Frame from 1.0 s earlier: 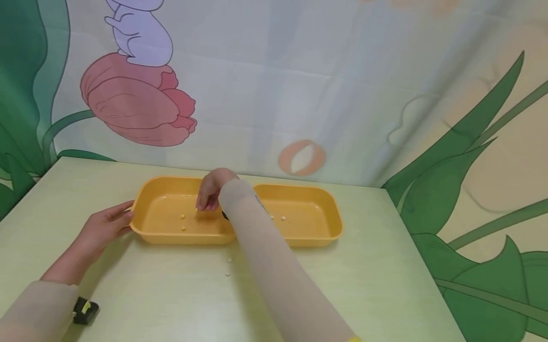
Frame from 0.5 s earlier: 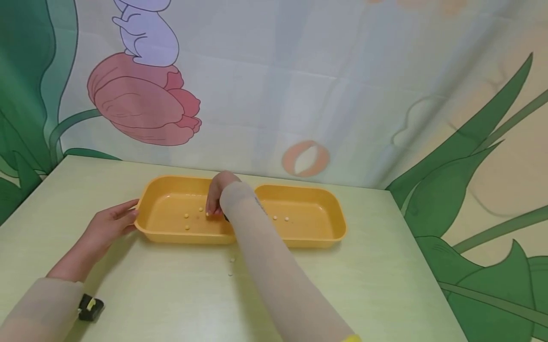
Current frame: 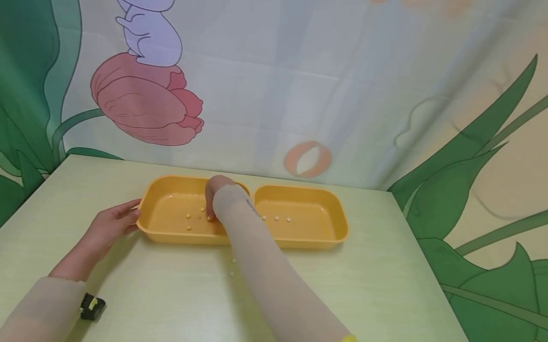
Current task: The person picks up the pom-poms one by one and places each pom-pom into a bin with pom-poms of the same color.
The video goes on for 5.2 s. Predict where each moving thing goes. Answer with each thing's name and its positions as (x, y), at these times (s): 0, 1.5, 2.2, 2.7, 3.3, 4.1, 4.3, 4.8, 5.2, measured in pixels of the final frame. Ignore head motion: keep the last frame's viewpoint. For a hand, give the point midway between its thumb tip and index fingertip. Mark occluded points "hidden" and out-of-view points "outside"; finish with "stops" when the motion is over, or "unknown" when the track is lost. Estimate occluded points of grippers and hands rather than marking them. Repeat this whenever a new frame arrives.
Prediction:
right hand: (217, 208) (214, 190) (223, 198) (234, 227) (239, 256) (238, 268) (238, 268) (238, 268) (246, 269)

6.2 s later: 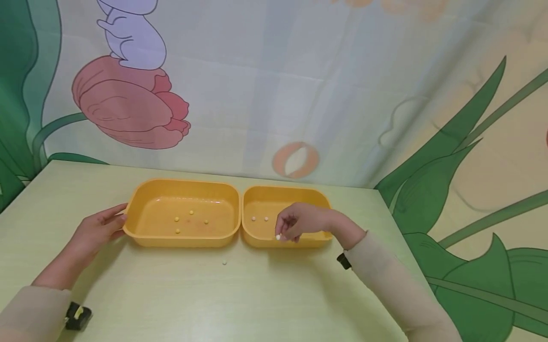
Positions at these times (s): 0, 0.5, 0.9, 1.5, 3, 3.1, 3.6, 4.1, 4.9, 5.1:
small pale pink pom-pom: (278, 237) (297, 207) (294, 202) (286, 210) (290, 220) stops
right hand: (279, 234) (297, 206) (295, 201) (286, 208) (291, 217) (292, 217) (294, 213) (294, 201) (273, 217) (261, 228)

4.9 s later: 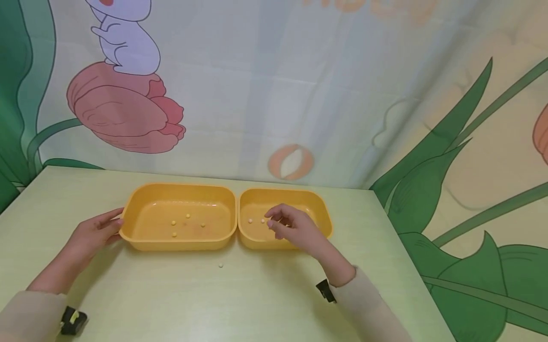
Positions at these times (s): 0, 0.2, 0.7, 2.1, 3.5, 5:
small pale pink pom-pom: (221, 265) (221, 265) (221, 265) (220, 265) (265, 250) (290, 202)
right hand: (268, 218) (257, 230) (239, 251) (227, 258) (268, 246) (291, 202)

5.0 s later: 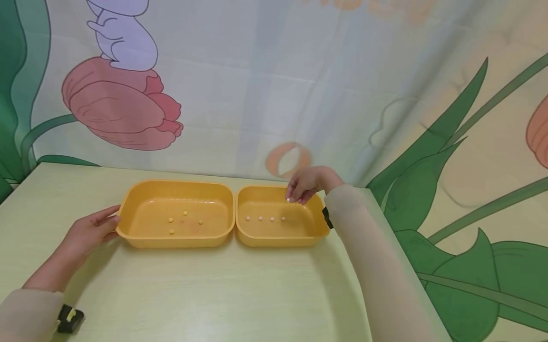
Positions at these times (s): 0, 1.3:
small pale pink pom-pom: (288, 199) (297, 218)
right hand: (288, 199) (294, 215)

